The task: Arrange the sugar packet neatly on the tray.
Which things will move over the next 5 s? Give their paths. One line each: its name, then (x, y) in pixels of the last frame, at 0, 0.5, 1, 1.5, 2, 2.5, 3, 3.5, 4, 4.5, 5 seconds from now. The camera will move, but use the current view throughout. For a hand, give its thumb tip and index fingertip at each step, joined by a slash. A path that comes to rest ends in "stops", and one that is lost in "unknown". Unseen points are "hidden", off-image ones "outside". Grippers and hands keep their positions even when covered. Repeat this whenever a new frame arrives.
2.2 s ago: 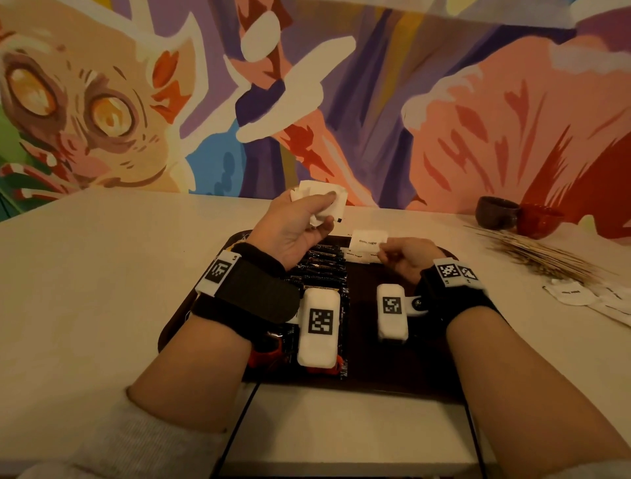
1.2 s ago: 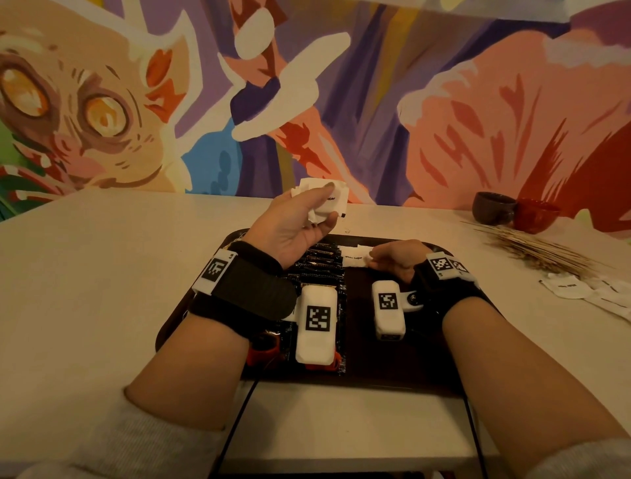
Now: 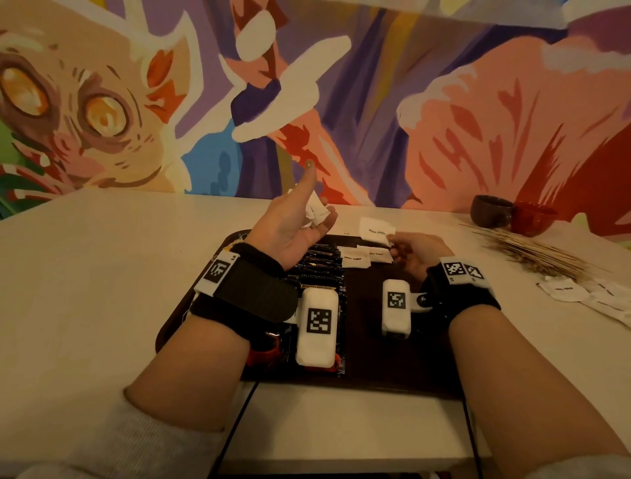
small stack of white sugar packets: (315, 208) (312, 207) (315, 204) (314, 195) (317, 193) (310, 193) (316, 197) (317, 209) (323, 204) (329, 205) hidden
white sugar packet: (377, 232) (377, 259) stops
white sugar packet: hidden hidden hidden (326, 207) (342, 208) (339, 200) (352, 201) (361, 198) (359, 259) (357, 261) (352, 262)
left hand: (316, 163)/(328, 183) (301, 156)/(322, 176) (308, 182)/(325, 187) (326, 183)/(334, 179) (341, 197)/(343, 179) (338, 200)/(342, 182) (340, 202)/(344, 192) (324, 191)/(331, 188) (319, 188)/(343, 185) (329, 192)/(349, 191) (341, 191)/(342, 184)
right hand: (386, 240)/(388, 241) (388, 265)/(388, 268) (388, 230)/(394, 238) (331, 210)/(333, 203) (355, 200)/(353, 199) (347, 197)/(346, 204) (358, 199)/(360, 177) (367, 206)/(369, 206) (368, 268)/(370, 262) (367, 265)/(369, 268) (355, 187)/(352, 199)

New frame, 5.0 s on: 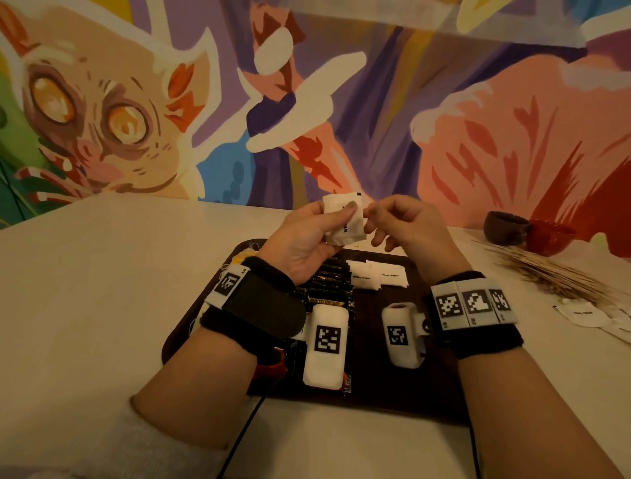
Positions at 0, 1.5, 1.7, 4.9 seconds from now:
white sugar packet: (344, 218) (387, 275) (389, 277) hidden
left hand: (353, 205)/(354, 198) (340, 197)/(345, 195) (339, 196)/(345, 195) (526, 322)/(508, 284)
right hand: (367, 202)/(364, 214) (394, 277)/(404, 282) (399, 282)/(406, 286) (575, 314)/(570, 308)

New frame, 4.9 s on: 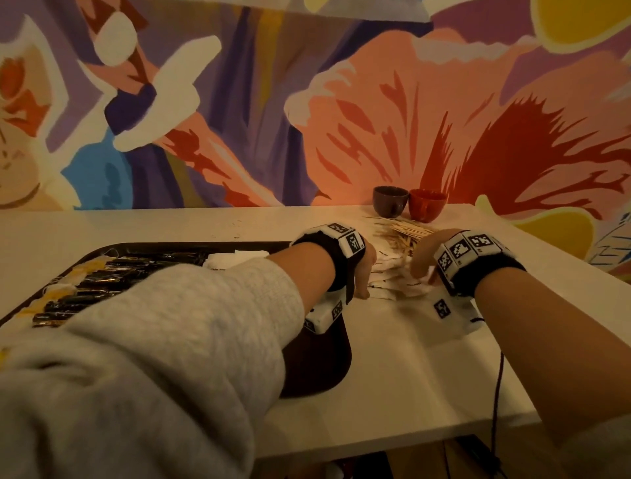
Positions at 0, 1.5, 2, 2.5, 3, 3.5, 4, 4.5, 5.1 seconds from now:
handful of white sugar packets: (392, 277) (356, 265) (251, 200) (142, 217) (132, 211) (89, 228) (87, 216) (66, 207) (65, 205)
white sugar packet: hidden hidden hidden hidden hidden (206, 227) (209, 232) (219, 264) (206, 272)
left hand: (372, 288)/(367, 255) (321, 219)/(327, 216) (247, 171)/(307, 209) (183, 172)/(231, 192) (169, 184)/(206, 193) (180, 208)/(183, 201) (134, 176)/(168, 185) (117, 172)/(150, 177) (111, 166)/(150, 175)
right hand: (418, 274)/(420, 269) (366, 271)/(376, 264) (271, 216)/(267, 206) (175, 222)/(181, 207) (199, 223)/(191, 200) (230, 237)/(205, 232) (234, 243)/(221, 215) (238, 262)/(241, 250) (227, 258)/(230, 267)

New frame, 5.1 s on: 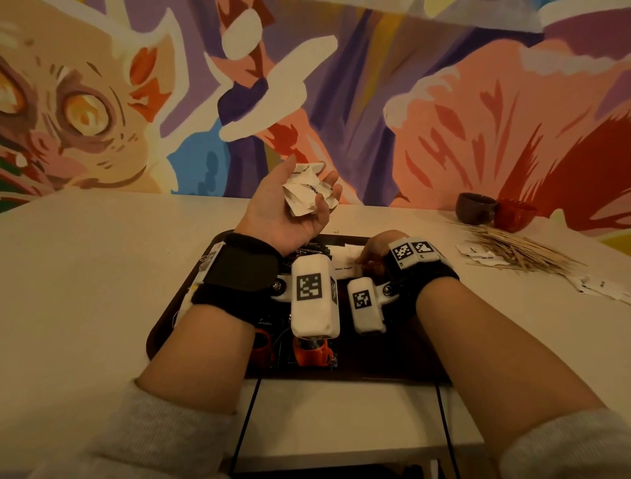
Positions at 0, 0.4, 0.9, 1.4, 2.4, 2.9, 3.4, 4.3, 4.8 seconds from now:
handful of white sugar packets: (308, 190) (322, 198) (332, 218) (331, 216) (329, 216) (326, 207) (336, 211) (332, 219) (322, 212)
white sugar packet: hidden hidden (361, 197) (367, 196) (380, 233) (373, 268) (379, 270) stops
left hand: (297, 156)/(328, 167) (324, 176)/(342, 179) (357, 211)/(360, 203) (360, 209)/(357, 197) (347, 209)/(346, 195) (337, 195)/(337, 188) (343, 198)/(347, 197) (362, 201)/(360, 204) (351, 215)/(344, 200)
right hand: (357, 252)/(361, 260) (374, 199)/(374, 206) (370, 202)/(364, 199) (366, 212)/(371, 187) (379, 240)/(385, 232) (378, 268)/(387, 271) (383, 246)/(385, 247) (380, 211)/(383, 205) (381, 204)/(375, 199)

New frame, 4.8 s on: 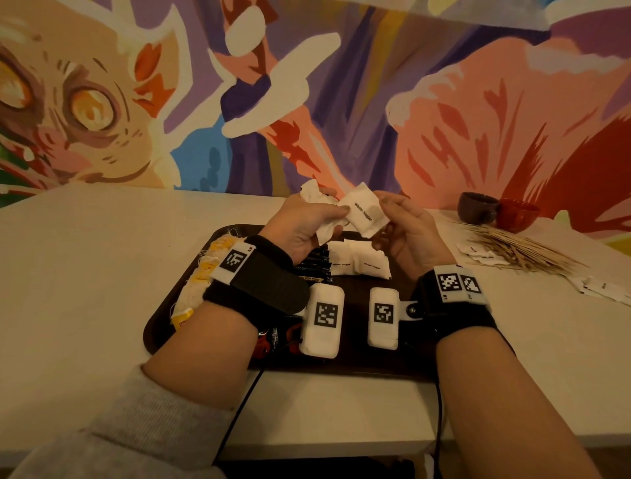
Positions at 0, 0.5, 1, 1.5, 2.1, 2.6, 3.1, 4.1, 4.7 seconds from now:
white sugar packet: (364, 210) (362, 248) (346, 259) (346, 265) (347, 268) stops
white sugar packet: hidden hidden hidden hidden hidden (349, 213) (360, 211) (372, 269) (373, 271)
left hand: (348, 211)/(341, 195) (327, 180)/(321, 186) (327, 188)/(321, 183) (333, 195)/(328, 187) (336, 197)/(330, 187) (350, 207)/(348, 193) (349, 191)/(346, 194) (338, 192)/(334, 196) (337, 207)/(331, 194)
right hand: (378, 201)/(373, 196) (372, 249)/(368, 241) (353, 266)/(355, 256) (359, 268)/(359, 261) (362, 269)/(360, 265) (373, 195)/(361, 213) (370, 211)/(375, 207) (380, 270)/(388, 273) (379, 273)/(382, 273)

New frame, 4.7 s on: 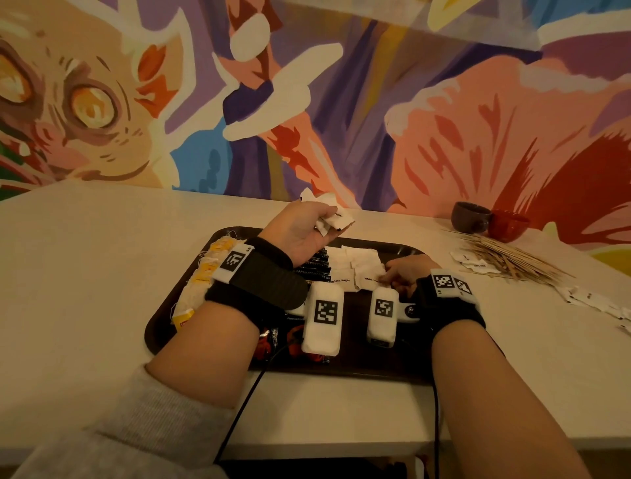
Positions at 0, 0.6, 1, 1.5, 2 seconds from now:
handful of white sugar packets: (329, 211) (328, 205) (325, 206) (319, 201) (336, 204)
white sugar packet: hidden (357, 209) (367, 218) (350, 283) (346, 285)
left hand: (338, 213)/(332, 200) (353, 216)/(349, 204) (327, 201)/(334, 199) (323, 194)/(324, 193) (342, 212)/(342, 202)
right hand: (376, 278)/(378, 278) (361, 226)/(364, 222) (378, 221)/(380, 223) (358, 277)/(357, 277) (361, 253)/(363, 253)

